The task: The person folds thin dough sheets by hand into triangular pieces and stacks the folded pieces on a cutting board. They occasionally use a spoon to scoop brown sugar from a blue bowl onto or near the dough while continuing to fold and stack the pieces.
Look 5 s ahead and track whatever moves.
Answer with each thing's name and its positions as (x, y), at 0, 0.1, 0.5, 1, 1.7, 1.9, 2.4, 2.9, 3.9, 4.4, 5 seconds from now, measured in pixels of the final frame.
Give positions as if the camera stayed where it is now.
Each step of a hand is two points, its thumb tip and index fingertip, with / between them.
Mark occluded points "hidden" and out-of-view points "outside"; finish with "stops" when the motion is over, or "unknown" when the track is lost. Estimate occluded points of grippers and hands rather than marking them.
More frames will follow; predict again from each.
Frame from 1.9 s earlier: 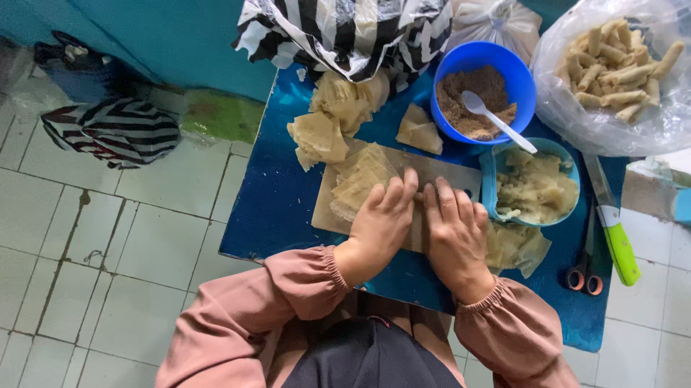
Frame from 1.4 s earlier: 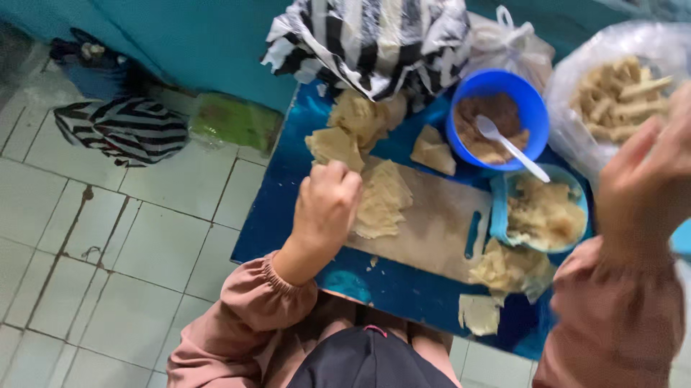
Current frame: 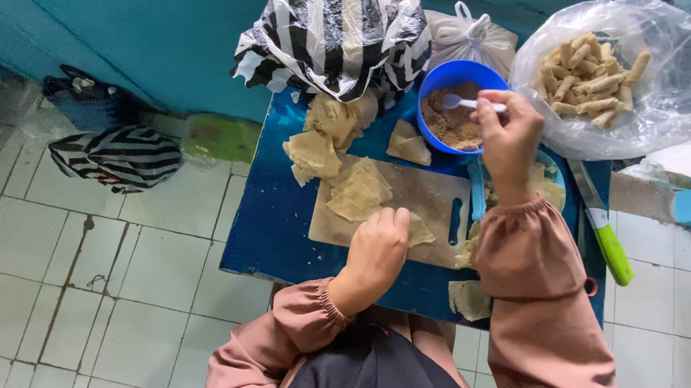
white plastic spoon: (473, 103) (467, 100) (499, 109) (456, 235) (495, 143) (496, 105) (472, 120) stops
left hand: (397, 230)/(399, 226) (398, 233)/(399, 223) (398, 236)/(403, 212) (390, 233)/(391, 204) (397, 233)/(400, 212) (397, 237)/(399, 223) (400, 243)/(397, 232) (400, 245)/(397, 214) (390, 237)/(395, 230) (394, 224)/(399, 215) (389, 244)/(392, 233)
right hand: (483, 100)/(481, 98) (478, 95)/(473, 96) (546, 105)/(529, 104) (502, 241)/(481, 231) (515, 177)/(513, 176) (518, 112)/(518, 103) (425, 238)/(432, 237) (414, 237)/(419, 224) (414, 243)/(414, 232) (413, 236)/(415, 227) (422, 239)/(415, 225)

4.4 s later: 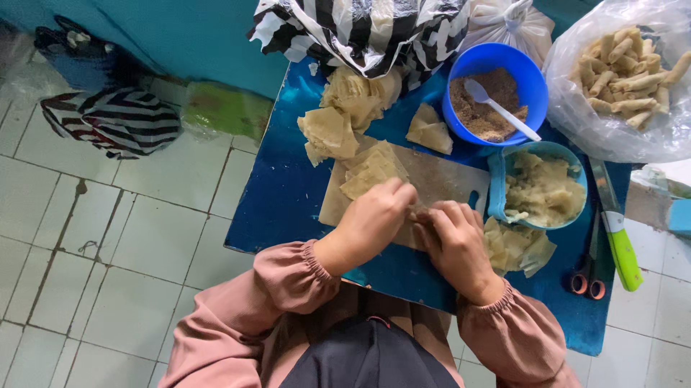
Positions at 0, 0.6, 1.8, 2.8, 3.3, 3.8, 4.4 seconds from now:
white plastic spoon: (500, 109) (500, 109) (500, 109) (500, 109) (490, 78) (524, 86) (464, 225)
left hand: (402, 211)/(409, 201) (396, 230)/(399, 220) (357, 165)/(356, 158) (398, 211)/(385, 200) (403, 213)/(407, 196) (406, 214)/(408, 199) (401, 214)/(403, 195)
right hand: (422, 225)/(425, 215) (430, 228)/(425, 213) (521, 146)/(519, 142) (528, 127)/(552, 119) (498, 63)/(488, 66) (568, 79)/(544, 78) (503, 235)/(481, 224)

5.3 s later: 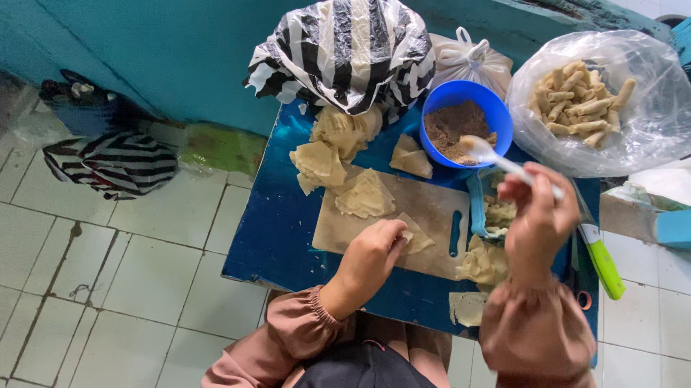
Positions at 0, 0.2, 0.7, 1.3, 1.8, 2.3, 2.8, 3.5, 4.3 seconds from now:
white plastic spoon: (510, 166) (494, 134) (477, 142) stops
torn pale dough scrap: (468, 308) (468, 308) (468, 308) (468, 308) (468, 308) (467, 314) (464, 272) hidden hidden
left hand: (402, 240)/(403, 227) (397, 244)/(399, 237) (404, 244)/(398, 240) (399, 243)/(403, 234) (395, 259)/(398, 251) (389, 265)/(399, 251) (394, 265)/(398, 246) (393, 241)/(397, 230) (387, 242)/(392, 235)
right hand: (544, 179)/(532, 168) (512, 134)/(518, 128) (424, 242)/(430, 242) (413, 241)/(418, 233) (451, 245)/(446, 228) (474, 332)/(476, 325) (469, 280)/(466, 268) (413, 244)/(415, 237) (409, 245)/(412, 236)

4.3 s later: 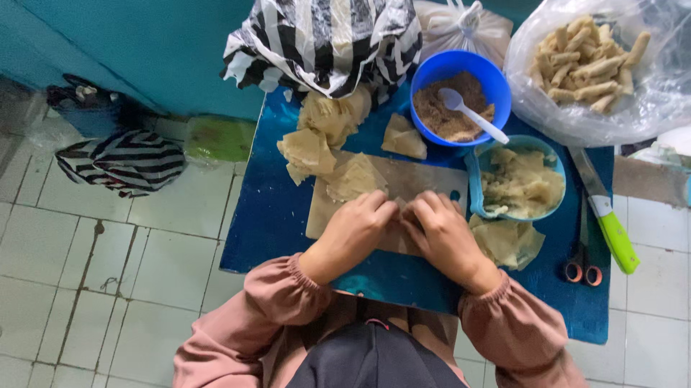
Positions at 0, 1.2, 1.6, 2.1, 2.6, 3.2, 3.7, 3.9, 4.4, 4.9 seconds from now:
white plastic spoon: (472, 114) (472, 114) (472, 114) (472, 114) (476, 113) (461, 89) (494, 114) (472, 178) (418, 227) (498, 127)
thin dough sheet: (401, 210) (544, 98) hidden hidden hidden hidden hidden hidden hidden hidden
thin dough sheet: hidden (363, 177) (363, 177) (392, 209) (406, 211) (401, 215) (399, 214) stops
left hand: (383, 223)/(389, 216) (338, 185)/(330, 153) (343, 167)/(340, 166) (336, 172)/(339, 170) (386, 215)/(378, 209) (383, 224)/(388, 204) (381, 220)/(379, 201) (377, 213)/(376, 193) (375, 211)/(372, 186) (379, 209)/(382, 181)
right hand: (406, 226)/(409, 216) (547, 128)/(549, 118) (414, 207)/(399, 188) (425, 233)/(420, 226) (493, 125)/(512, 111) (475, 77)/(463, 85) (534, 107)/(515, 109) (513, 172)/(493, 171) (436, 246)/(432, 238) (503, 138)/(508, 130)

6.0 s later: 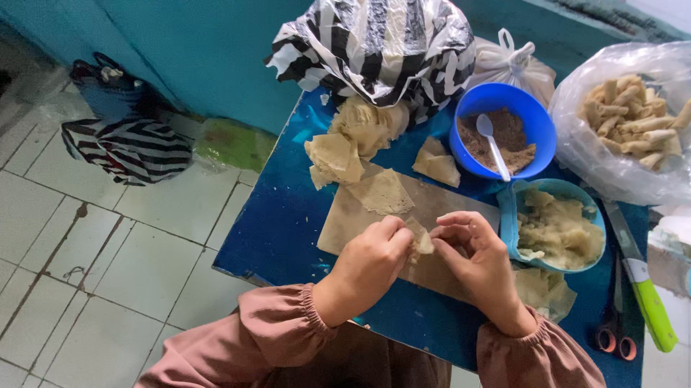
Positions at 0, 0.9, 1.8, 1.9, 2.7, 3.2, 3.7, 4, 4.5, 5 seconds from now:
white plastic spoon: (494, 148) (494, 148) (494, 148) (494, 148) (494, 148) (494, 148) (494, 148) (494, 148) (495, 148) (512, 125)
thin dough sheet: (419, 238) (415, 247) (416, 244) (415, 244) (418, 245) (419, 240) (415, 223) (546, 184) hidden hidden
thin dough sheet: (382, 193) (382, 193) (382, 193) (382, 193) (382, 193) (382, 193) (382, 193) (382, 193) (403, 216) (424, 240)
left hand: (406, 252)/(407, 243) (397, 275)/(402, 255) (405, 254)/(401, 244) (402, 246)/(405, 239) (399, 248)/(409, 240) (399, 256)/(413, 237) (365, 192)/(366, 188) (369, 189)/(366, 185) (436, 211)/(443, 196) (397, 236)/(403, 214)
right hand: (437, 243)/(442, 222) (431, 275)/(424, 254) (426, 259)/(427, 248) (428, 261)/(424, 245) (424, 254)/(426, 243) (426, 252)/(425, 237) (418, 235)/(419, 218) (544, 204)/(561, 193) (486, 161)/(511, 153) (504, 129)/(514, 117)

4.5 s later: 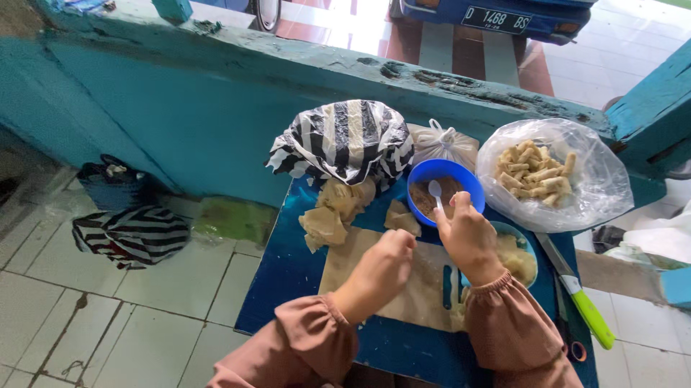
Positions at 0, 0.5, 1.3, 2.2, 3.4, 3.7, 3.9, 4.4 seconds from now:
white plastic spoon: (439, 203) (447, 185) (452, 180) (453, 263) (470, 220) (452, 202) stops
thin dough sheet: (381, 265) (398, 280) (393, 281) (383, 284) stops
left hand: (405, 256)/(408, 244) (379, 280)/(381, 262) (377, 282)/(380, 265) (368, 287)/(367, 268) (377, 287)/(376, 273) (380, 289)/(378, 285) stops
right hand: (438, 211)/(456, 203) (445, 187)/(451, 177) (458, 169)/(451, 170) (481, 261)/(466, 259) (483, 224)/(480, 216) (475, 220)/(495, 200) (417, 282)/(424, 278) (403, 287)/(406, 273)

